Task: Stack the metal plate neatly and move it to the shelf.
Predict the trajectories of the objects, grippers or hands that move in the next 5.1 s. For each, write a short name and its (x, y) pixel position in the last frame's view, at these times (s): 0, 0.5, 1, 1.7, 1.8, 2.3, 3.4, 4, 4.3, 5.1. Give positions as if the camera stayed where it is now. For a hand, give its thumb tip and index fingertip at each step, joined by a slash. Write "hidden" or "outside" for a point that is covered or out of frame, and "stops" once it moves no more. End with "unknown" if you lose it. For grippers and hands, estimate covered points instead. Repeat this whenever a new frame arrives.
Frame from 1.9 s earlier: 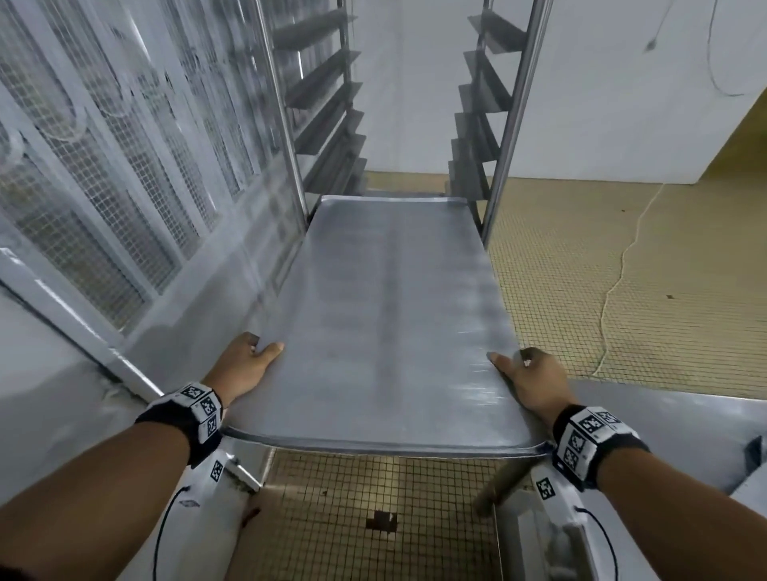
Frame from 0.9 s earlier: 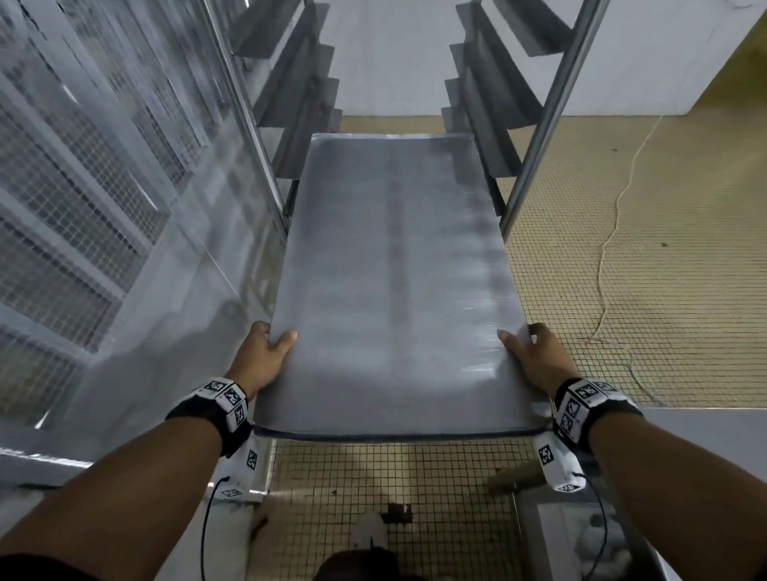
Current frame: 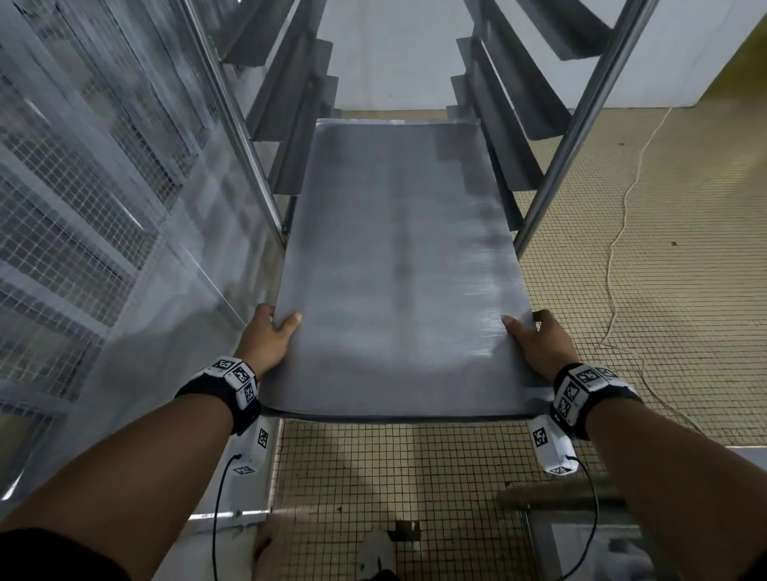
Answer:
flat metal baking tray: (403, 255) (403, 254) (402, 251) (402, 247) (403, 248) (401, 239) (400, 191) (398, 170) (399, 161) (398, 154)
left hand: (299, 315)/(281, 317) (305, 325)/(287, 317) (352, 439)/(315, 341) (371, 432)/(356, 355) (379, 432)/(363, 353) (382, 405)/(375, 342) (387, 293)/(369, 256) (389, 254)/(373, 226) (390, 235)/(375, 220) (389, 231)/(375, 212)
right hand: (505, 316)/(528, 320) (508, 327)/(535, 329) (472, 429)/(492, 349) (446, 426)/(454, 356) (435, 424)/(441, 354) (411, 400)/(419, 339) (411, 291)/(428, 253) (413, 255)/(425, 234) (411, 241)/(424, 223) (411, 232)/(422, 209)

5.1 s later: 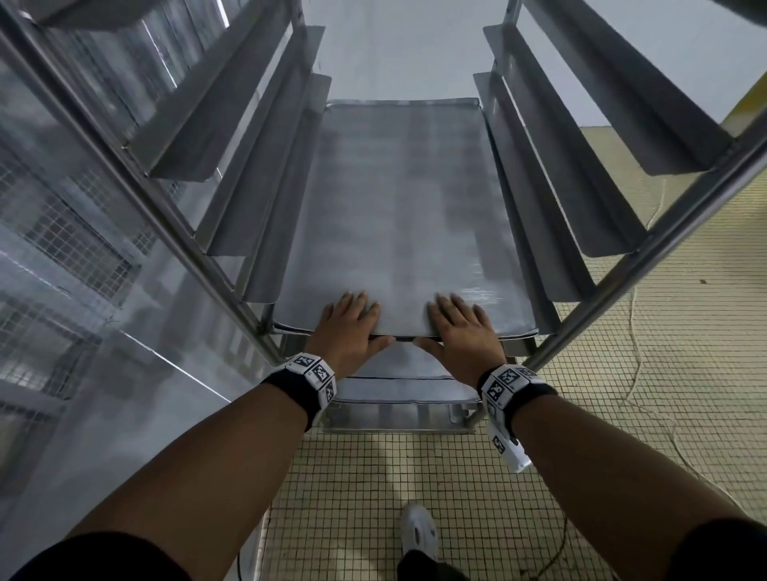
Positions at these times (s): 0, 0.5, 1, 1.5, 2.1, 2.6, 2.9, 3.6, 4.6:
left hand: (391, 336)/(375, 302) (404, 448)/(393, 437) outside outside outside unknown
right hand: (418, 337)/(432, 301) (452, 449)/(455, 441) outside unknown

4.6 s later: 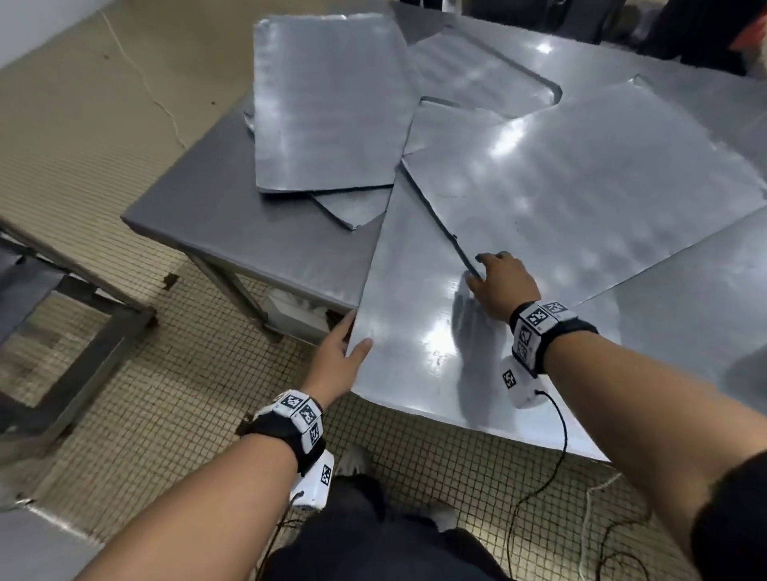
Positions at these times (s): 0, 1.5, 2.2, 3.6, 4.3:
flat metal baking tray with small hole: (581, 192) (574, 239) (545, 264) (517, 288) (501, 286)
flat metal baking tray: (437, 300) (413, 307) (403, 350) (459, 415) (459, 415)
left hand: (371, 339)/(361, 309) (376, 322)/(365, 286) (362, 330)/(366, 293) (447, 215)/(418, 203) (453, 217)/(429, 201)
right hand: (472, 273)/(479, 261) (417, 265)/(414, 261) (398, 298)/(394, 311) (636, 272)/(652, 284) (640, 273)/(651, 271)

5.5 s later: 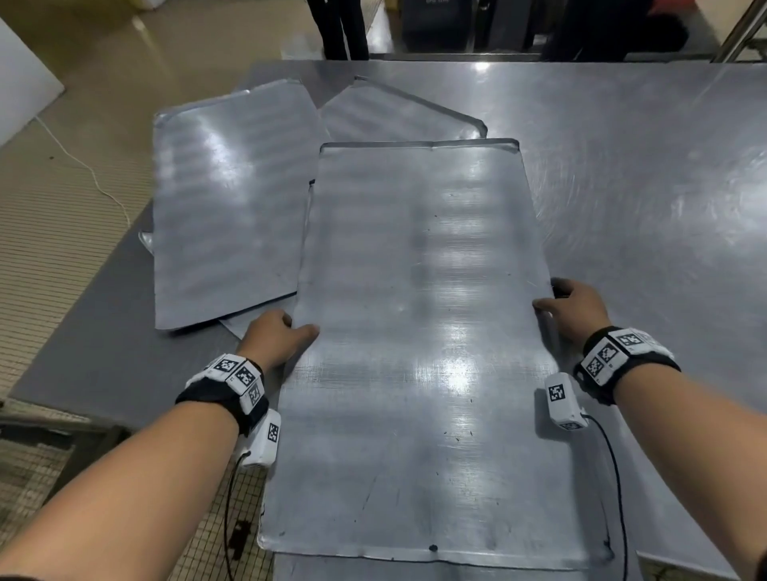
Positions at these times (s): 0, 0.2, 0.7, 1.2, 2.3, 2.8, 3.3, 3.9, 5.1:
flat metal baking tray with small hole: (425, 329) (426, 325) (423, 325) (409, 331) (408, 356) (408, 379) (408, 394) (411, 410) (441, 406)
flat metal baking tray: (419, 571) (419, 571) (419, 571) (419, 571) (416, 553) (418, 554) (418, 561) (415, 569) hidden
left hand: (318, 328)/(293, 335) (315, 334)/(290, 337) (311, 342)/(291, 334) (293, 397)/(290, 375) (279, 541)/(265, 502) outside/(321, 537) outside outside (318, 541)/(289, 513)
right hand: (536, 305)/(541, 286) (536, 295)/(545, 277) (533, 299)/(542, 279) (552, 398)/(563, 376) (565, 551)/(592, 519) outside/(489, 547) outside outside outside

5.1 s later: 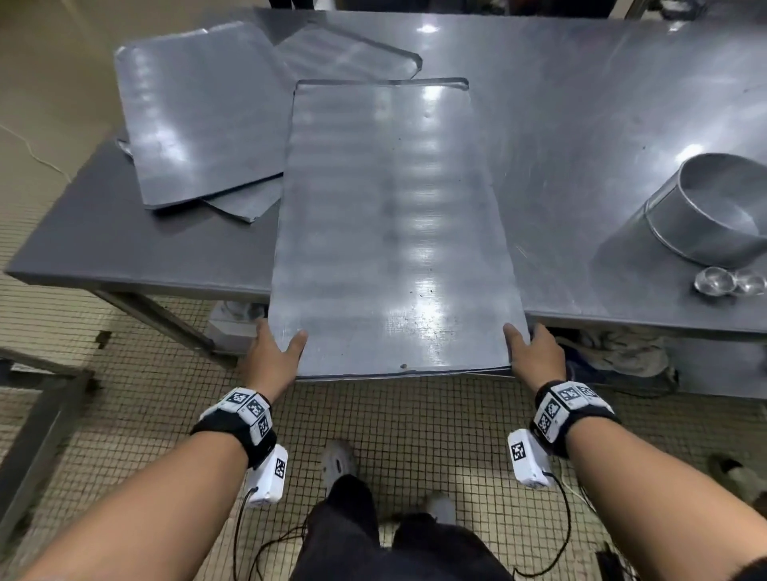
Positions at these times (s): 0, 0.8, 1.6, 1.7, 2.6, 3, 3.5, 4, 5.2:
flat metal baking tray with small hole: (391, 218) (447, 260) (444, 256) (444, 255) (455, 290) (455, 287) (457, 260) (485, 294) outside
left hand: (304, 330)/(279, 324) (342, 380)/(309, 363) (345, 323)/(317, 324) (344, 321)/(316, 321) (339, 346)/(330, 356) (340, 343)/(324, 354) (326, 319)/(311, 338) (351, 327)/(332, 350) outside
right hand: (508, 325)/(518, 335) (563, 389)/(562, 390) (552, 339)/(562, 351) (551, 339)/(563, 346) (579, 365)/(579, 377) (578, 353)/(582, 366) (596, 322)/(601, 335) (624, 348)/(632, 373) (200, 2)/(236, 47)

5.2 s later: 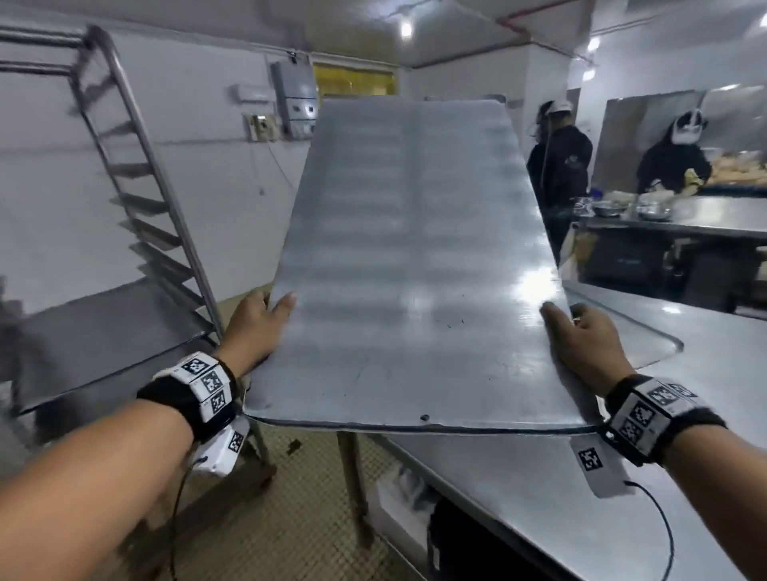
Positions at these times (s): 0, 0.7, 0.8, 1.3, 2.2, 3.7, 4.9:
flat metal baking tray with small hole: (416, 252) (269, 306) (256, 330) (198, 408) (141, 421) (133, 366) (122, 348)
left hand: (296, 292)/(281, 312) (139, 415)/(126, 430) (113, 454)/(92, 482) (19, 575)/outside outside (38, 442)/(8, 490) (33, 430)/(13, 432)
right hand: (547, 305)/(554, 328) (386, 304)/(401, 308) (375, 317)/(391, 324) (327, 363)/(354, 364) (270, 384)/(300, 385) (226, 353)/(243, 357) (205, 336)/(229, 333)

